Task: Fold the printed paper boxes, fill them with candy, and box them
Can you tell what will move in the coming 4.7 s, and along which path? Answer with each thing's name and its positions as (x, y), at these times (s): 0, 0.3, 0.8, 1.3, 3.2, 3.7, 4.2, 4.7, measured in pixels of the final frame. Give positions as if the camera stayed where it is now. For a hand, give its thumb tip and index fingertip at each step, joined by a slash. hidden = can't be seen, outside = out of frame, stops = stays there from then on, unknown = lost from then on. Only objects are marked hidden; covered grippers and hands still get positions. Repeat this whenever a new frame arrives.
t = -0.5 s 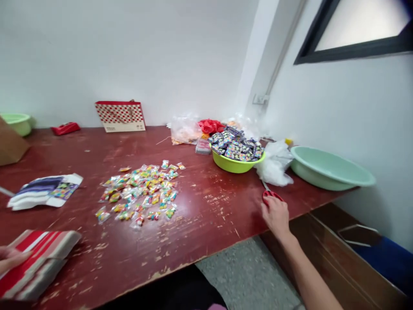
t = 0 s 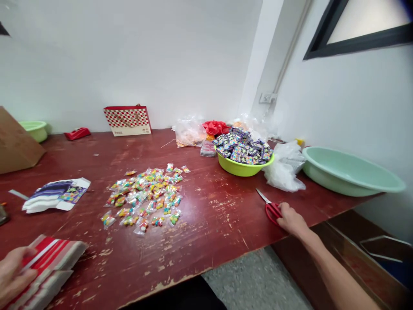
stack of flat red printed boxes: hidden hidden (19, 293) (15, 296) (52, 277) (51, 285) outside outside
red-handled scissors: (270, 208) (257, 212) (135, 267) outside hidden hidden hidden hidden
white binding strip: hidden hidden (0, 288) (1, 289) (2, 305) stops
right hand: (280, 218)/(278, 209) (265, 224)/(262, 211) (120, 307)/(134, 283) (41, 294)/outside (126, 219)/(129, 210) (46, 251)/(61, 254) (68, 239)/(67, 243) (70, 234)/(75, 239)

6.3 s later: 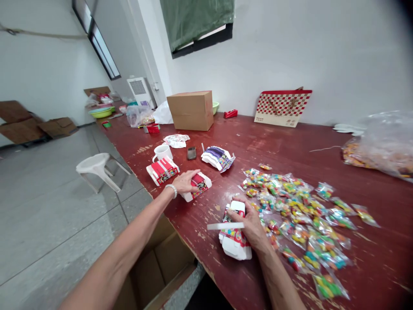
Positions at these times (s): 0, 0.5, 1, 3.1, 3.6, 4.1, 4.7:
stack of flat red printed boxes: (196, 185) (199, 189) (199, 194) stops
half stack of flat red printed boxes: (235, 232) (233, 231) (228, 228) hidden (230, 217) (222, 214) (225, 219)
left hand: (198, 190)/(198, 170) (202, 192)/(197, 170) (225, 232)/(221, 214) unknown

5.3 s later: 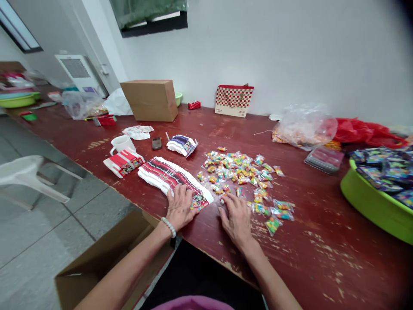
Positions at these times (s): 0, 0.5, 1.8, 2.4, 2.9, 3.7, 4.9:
small red printed candy box: hidden (198, 205) (189, 261) (176, 301) (178, 292) (195, 274) (190, 259)
clear packet of colorful candy: (273, 225) (273, 225) (273, 225) (273, 225) (273, 225) (273, 225) (258, 227)
left hand: (198, 207)/(194, 197) (197, 206)/(192, 207) (198, 252)/(187, 219) (195, 258)/(195, 249) (187, 234)/(207, 240) (199, 235)/(210, 238) (194, 273)/(198, 259)
right hand: (223, 207)/(222, 197) (213, 199)/(211, 200) (204, 234)/(209, 213) (198, 253)/(198, 240) (198, 254)/(195, 258) (201, 251)/(197, 251) (260, 222)/(263, 222)

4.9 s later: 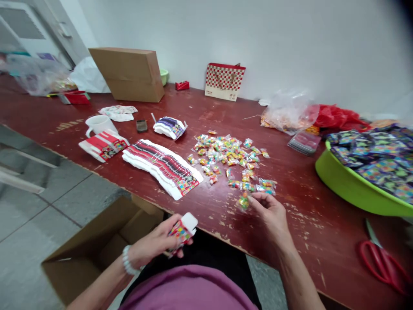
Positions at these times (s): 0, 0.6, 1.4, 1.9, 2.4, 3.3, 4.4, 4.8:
small red printed candy box: (181, 233) (192, 232) (196, 237) (200, 240) (189, 232) (118, 254) stops
small red printed candy box: hidden hidden hidden hidden hidden (183, 194) (209, 205) (207, 214)
left hand: (185, 245)/(189, 233) (185, 209)/(202, 217) (193, 215)/(204, 210) (190, 226)/(205, 219) (171, 215)/(178, 214) (161, 192)/(162, 182) (197, 195)/(198, 191) (214, 217)/(217, 219)
right hand: (246, 196)/(248, 197) (207, 223)/(206, 216) (194, 226)/(195, 228) (191, 242)/(189, 235) (173, 252)/(170, 219) (196, 184)/(195, 184) (221, 196)/(224, 199) (218, 206)/(222, 210)

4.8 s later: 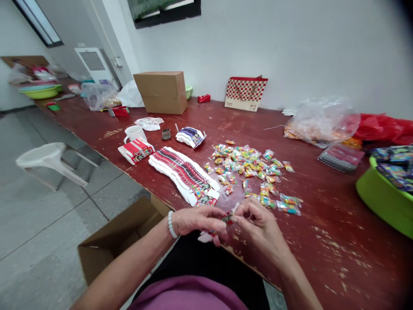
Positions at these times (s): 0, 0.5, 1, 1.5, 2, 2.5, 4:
small red printed candy box: (221, 221) (213, 238) (211, 245) (212, 224) (221, 222) (217, 235) (214, 243)
left hand: (228, 225)/(231, 228) (223, 258)/(225, 252) (220, 269)/(218, 266) (228, 240)/(229, 233) (227, 233)/(219, 212) (219, 231)/(217, 210) (215, 216)/(230, 218)
right hand: (233, 215)/(237, 221) (224, 230)/(229, 233) (226, 255)/(213, 205) (222, 227)/(221, 205) (226, 217)/(223, 206) (224, 221)/(225, 214) (224, 228)/(222, 235)

